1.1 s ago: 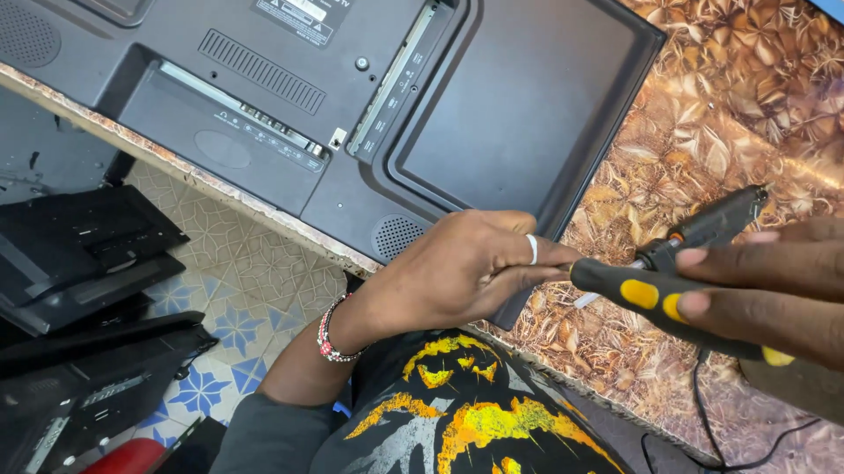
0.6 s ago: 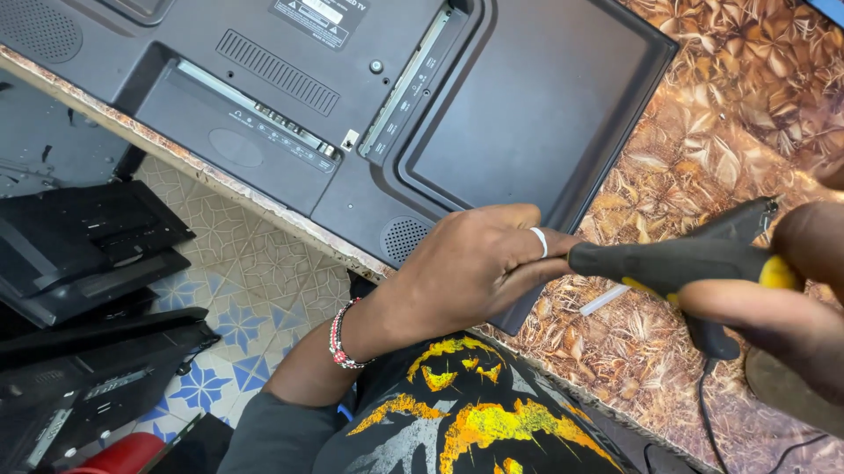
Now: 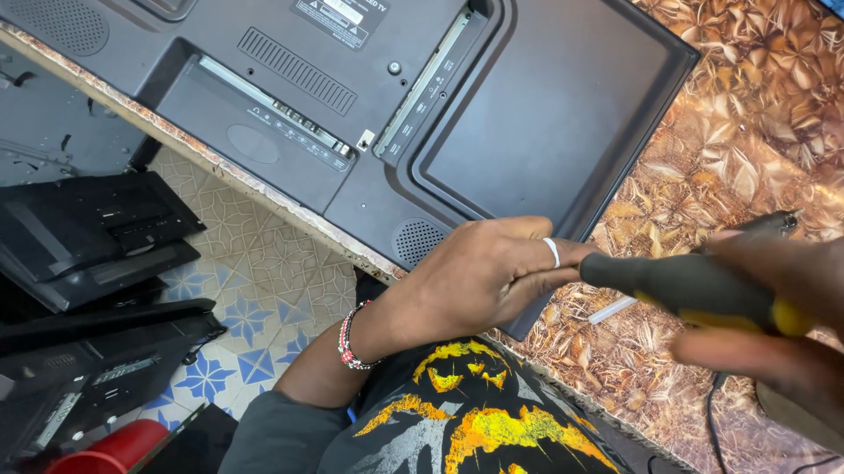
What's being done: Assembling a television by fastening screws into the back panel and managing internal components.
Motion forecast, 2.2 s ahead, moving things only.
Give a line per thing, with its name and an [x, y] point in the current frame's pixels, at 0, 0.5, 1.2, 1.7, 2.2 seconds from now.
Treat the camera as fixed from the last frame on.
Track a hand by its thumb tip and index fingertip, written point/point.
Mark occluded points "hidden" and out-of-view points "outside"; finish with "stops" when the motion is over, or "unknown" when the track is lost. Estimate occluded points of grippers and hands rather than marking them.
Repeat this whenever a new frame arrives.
black and yellow screwdriver: [649, 278] [652, 280] [645, 285] [631, 291] [675, 229]
left hand: [570, 276]/[596, 254] [568, 275]/[600, 249] [557, 273]/[585, 250] [547, 282]/[573, 243] [256, 121]/[227, 57]
right hand: [673, 347]/[679, 285] [694, 339]/[768, 298] [714, 366]/[696, 254] [677, 375]/[668, 256] [709, 243]/[693, 193]

